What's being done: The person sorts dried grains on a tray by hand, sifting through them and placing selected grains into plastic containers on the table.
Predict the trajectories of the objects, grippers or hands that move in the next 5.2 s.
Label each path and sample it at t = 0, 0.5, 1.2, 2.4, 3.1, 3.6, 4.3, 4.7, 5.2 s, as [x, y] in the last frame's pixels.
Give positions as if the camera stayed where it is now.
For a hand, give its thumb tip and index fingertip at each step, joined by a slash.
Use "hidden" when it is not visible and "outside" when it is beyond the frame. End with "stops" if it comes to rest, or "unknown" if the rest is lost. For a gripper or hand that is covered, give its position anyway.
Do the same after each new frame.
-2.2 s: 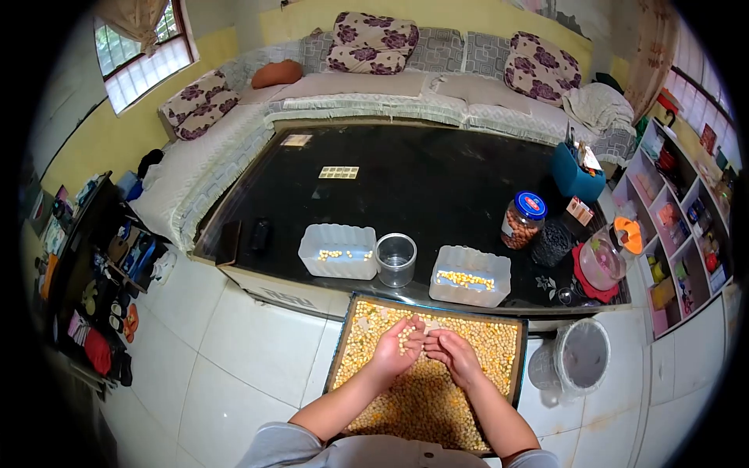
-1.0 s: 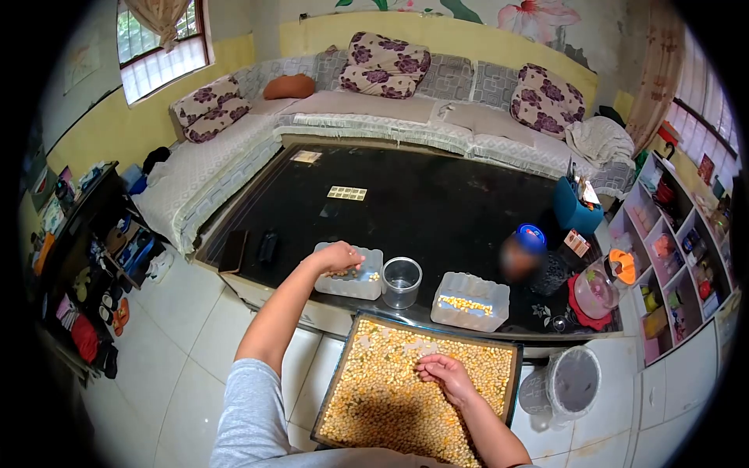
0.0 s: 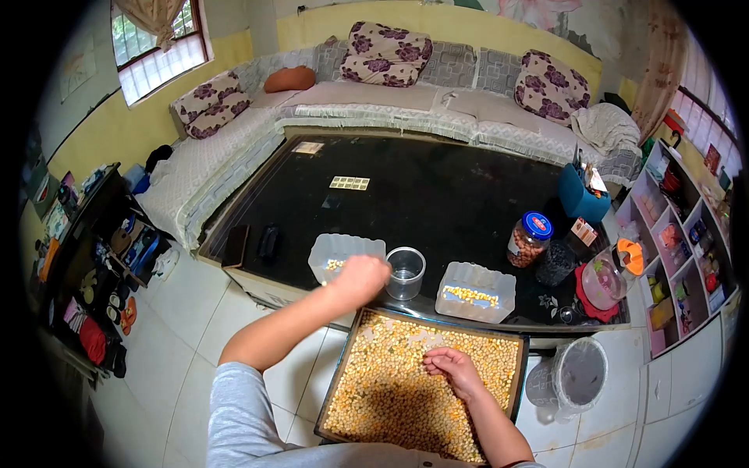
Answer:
left hand: [382, 281]/[375, 275] [446, 442]/[437, 439] [427, 406]/[433, 401] [432, 343]/[430, 354] [428, 337]/[449, 336] [425, 339]/[448, 341] [425, 343]/[448, 344] stops
right hand: [434, 357]/[428, 355] [410, 382]/[391, 372] [455, 362]/[449, 358] [455, 367]/[449, 363] [444, 365]/[443, 355] [438, 366]/[435, 354] [439, 369]/[437, 359] stops

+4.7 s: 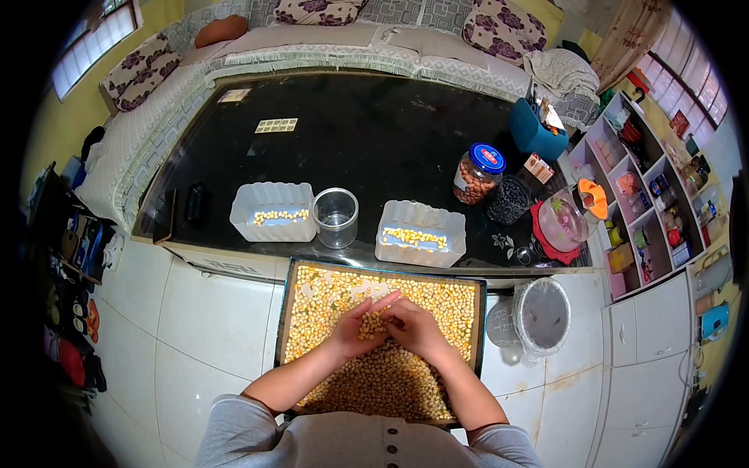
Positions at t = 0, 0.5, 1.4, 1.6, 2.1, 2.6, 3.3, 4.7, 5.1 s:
left hand: [371, 299]/[395, 296] [371, 300]/[395, 297] [373, 299]/[394, 304] [373, 298]/[398, 297] [375, 303]/[397, 300] [370, 299]/[394, 300] [371, 298]/[400, 296] [393, 330]/[398, 302] [392, 331]/[398, 302]
right hand: [389, 325]/[386, 316] [391, 324]/[389, 317] [400, 314]/[392, 307] [399, 316]/[395, 309] [396, 320]/[388, 313] [399, 308]/[397, 305] [431, 231]/[431, 230] [395, 322]/[394, 314] [398, 317]/[399, 314]

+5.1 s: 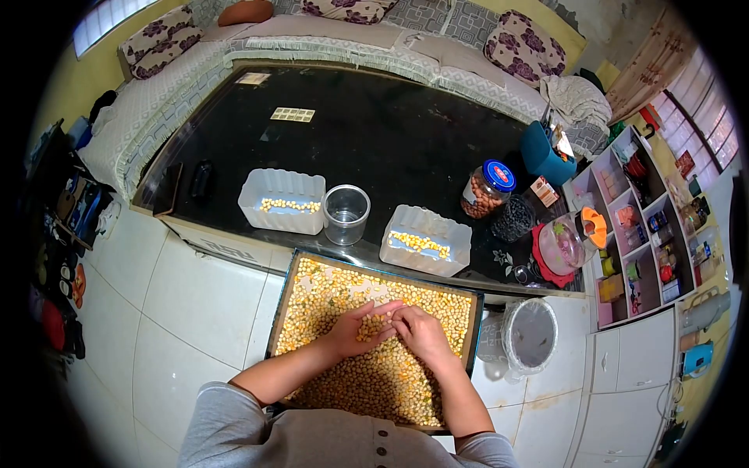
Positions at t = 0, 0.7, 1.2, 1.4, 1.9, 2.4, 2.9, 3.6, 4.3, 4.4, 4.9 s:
left hand: [390, 333]/[398, 305] [386, 343]/[390, 319] [387, 343]/[390, 318] [388, 338]/[393, 314] [386, 334]/[398, 307] [386, 335]/[397, 307] [386, 337]/[397, 310] [387, 336]/[399, 308] [384, 324]/[400, 304] stops
right hand: [396, 320]/[397, 317] [387, 328]/[382, 322] [388, 327]/[386, 320] [394, 324]/[393, 321] [392, 328]/[390, 326] [387, 334]/[387, 324] [390, 332]/[393, 326] [390, 329]/[393, 324] [437, 271]/[437, 266] [445, 248]/[447, 245] [434, 239]/[435, 235]

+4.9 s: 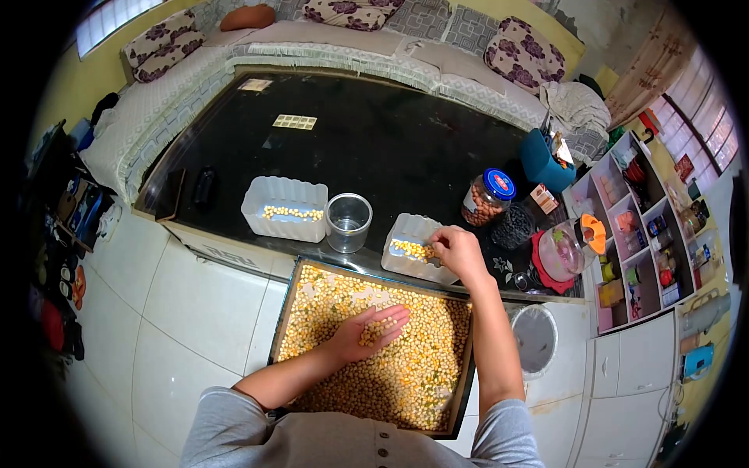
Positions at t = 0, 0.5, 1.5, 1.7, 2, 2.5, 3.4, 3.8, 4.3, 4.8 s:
left hand: [390, 333]/[401, 307] [389, 344]/[390, 321] [386, 347]/[387, 324] [387, 348]/[388, 324] [387, 348]/[388, 325] [385, 349]/[387, 323] [385, 340]/[397, 307] [380, 339]/[394, 302] [383, 338]/[392, 303] [383, 329]/[394, 305]
right hand: [435, 247]/[436, 243] [389, 326]/[383, 318] [383, 327]/[377, 321] [384, 331]/[377, 323] [382, 332]/[381, 327] [384, 335]/[377, 326] [386, 331]/[386, 327] [382, 335]/[380, 328] [378, 341]/[377, 332] [378, 340]/[376, 333]

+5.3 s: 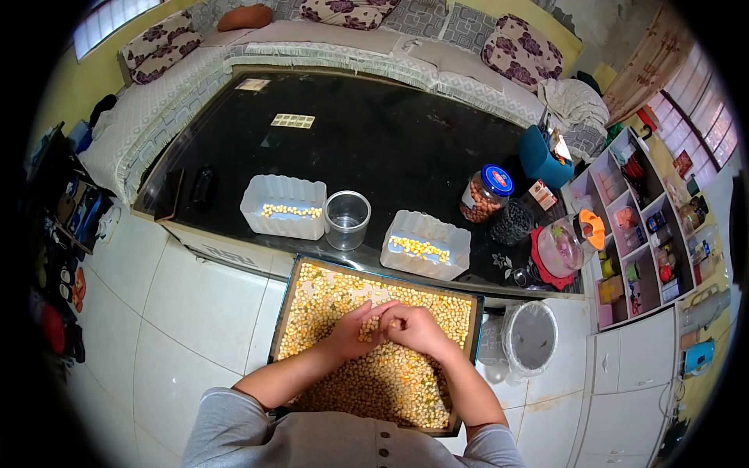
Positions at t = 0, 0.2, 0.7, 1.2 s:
right hand: [389, 331]/[385, 327] [417, 296]/[411, 296] [435, 243]/[432, 239] [408, 277]/[406, 273]

